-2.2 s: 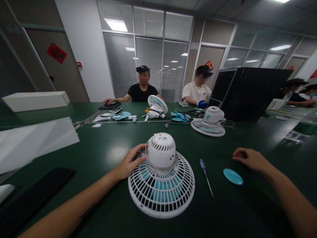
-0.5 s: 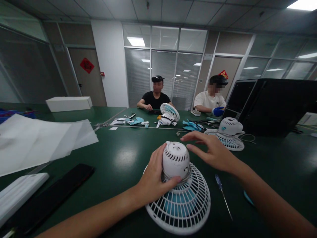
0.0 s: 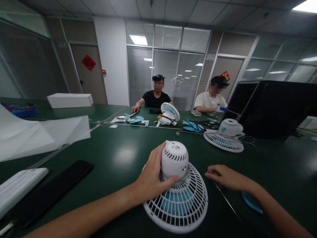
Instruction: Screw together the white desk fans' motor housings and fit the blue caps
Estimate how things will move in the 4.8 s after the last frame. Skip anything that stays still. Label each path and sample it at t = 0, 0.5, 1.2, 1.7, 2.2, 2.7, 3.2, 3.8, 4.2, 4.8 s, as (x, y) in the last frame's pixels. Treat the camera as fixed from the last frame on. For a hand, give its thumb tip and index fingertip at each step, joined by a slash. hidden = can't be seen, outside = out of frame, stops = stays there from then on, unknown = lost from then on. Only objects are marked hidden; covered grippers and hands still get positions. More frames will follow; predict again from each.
blue-handled screwdriver: (224, 197) (209, 116) (187, 127) (186, 127) (186, 129) (190, 125) (186, 126) (179, 124) (181, 123) (182, 124)
right hand: (204, 173)/(213, 181) (204, 107)/(204, 112) (188, 116)/(189, 119) (185, 115)/(188, 120) (188, 113)/(191, 120) (193, 112)/(196, 118) (186, 118)/(188, 120) (178, 117)/(171, 105) (181, 114)/(176, 108) (178, 118)/(177, 109)

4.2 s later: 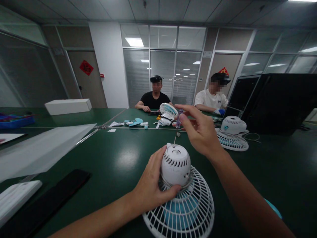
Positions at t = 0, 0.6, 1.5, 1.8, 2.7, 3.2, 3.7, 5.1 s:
white desk fan: (177, 188) (178, 189) (179, 189) (179, 187) (178, 185) (178, 181) stops
blue-handled screwdriver: (178, 127) (178, 127) (190, 126) (193, 124) (182, 125) (184, 124) (189, 124) (219, 161)
left hand: (177, 187)/(168, 147) (177, 187)/(168, 147) (177, 172)/(172, 146) (178, 154)/(178, 149) (178, 159)/(177, 149) stops
right hand: (177, 116)/(173, 109) (175, 119)/(173, 110) (177, 121)/(172, 108) (181, 120)/(175, 106) (181, 120)/(176, 109) (183, 119)/(177, 107) (184, 121)/(176, 108) (211, 147)/(209, 142)

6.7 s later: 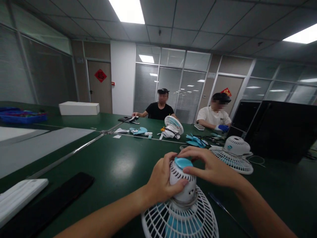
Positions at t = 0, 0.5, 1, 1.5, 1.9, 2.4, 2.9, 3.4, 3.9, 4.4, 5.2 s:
white desk fan: (182, 203) (182, 203) (182, 203) (182, 202) (182, 202) (183, 200) (181, 195) (180, 195) (181, 197) stops
round blue cap: hidden hidden hidden (183, 159) (189, 157) (204, 157) (215, 156) (216, 152) (211, 154) (214, 153) (211, 155)
left hand: (187, 181)/(178, 156) (187, 180)/(178, 156) (187, 181)/(178, 156) (187, 181)/(178, 156) (187, 182)/(178, 157) (185, 179)/(182, 160) (187, 166)/(182, 163) (186, 165)/(188, 158) (188, 171)/(188, 163) (184, 168)/(191, 157) (183, 162)/(190, 161)
right hand: (182, 169)/(176, 160) (184, 169)/(175, 160) (184, 170)/(177, 162) (179, 170)/(176, 163) (185, 162)/(175, 162) (179, 165)/(182, 166) (182, 183)/(186, 160) (180, 186)/(182, 163) stops

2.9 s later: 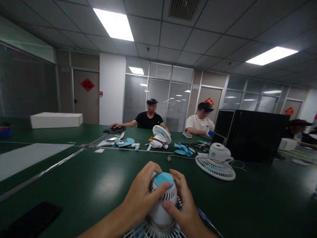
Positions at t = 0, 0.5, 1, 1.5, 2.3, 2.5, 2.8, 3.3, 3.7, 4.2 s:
white desk fan: (161, 216) (161, 216) (161, 219) (160, 219) (160, 221) (160, 221) (160, 220) (161, 223) stops
left hand: (167, 180)/(163, 177) (166, 180)/(169, 172) (168, 186)/(170, 177) (165, 183)/(173, 170) (163, 177)/(171, 174) (163, 176)/(172, 174) (169, 187)/(172, 168) (163, 183)/(171, 168) (167, 183)/(170, 163) (163, 182)/(168, 164)

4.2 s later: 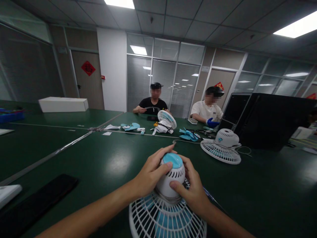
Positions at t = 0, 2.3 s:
white desk fan: (169, 197) (290, 211)
round blue cap: (172, 161) (292, 174)
left hand: (171, 163)/(176, 146) (154, 166)/(154, 159)
right hand: (169, 181)/(173, 157) (284, 166)/(298, 178)

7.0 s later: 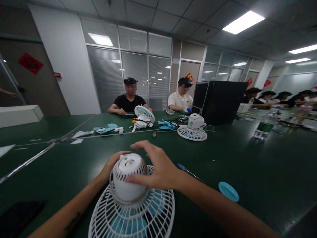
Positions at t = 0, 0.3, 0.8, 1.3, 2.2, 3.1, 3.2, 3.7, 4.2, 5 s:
white desk fan: hidden (134, 200) (134, 198) (133, 198) (143, 190) (149, 191) stops
blue-handled screwdriver: (189, 173) (189, 173) (189, 173) (189, 173) (189, 173) (189, 173) (189, 173) (189, 173) (178, 148) (155, 131)
small screw: hidden hidden hidden (166, 145) (140, 151) (152, 156) stops
right hand: (128, 182)/(131, 149) (201, 152)/(200, 150) (215, 161)/(215, 163) (166, 146)/(168, 145) (143, 151)/(140, 153) (152, 155)/(154, 158) (151, 156)/(153, 160) (172, 156)/(178, 158) (174, 143)/(178, 148) (156, 125)/(156, 127)

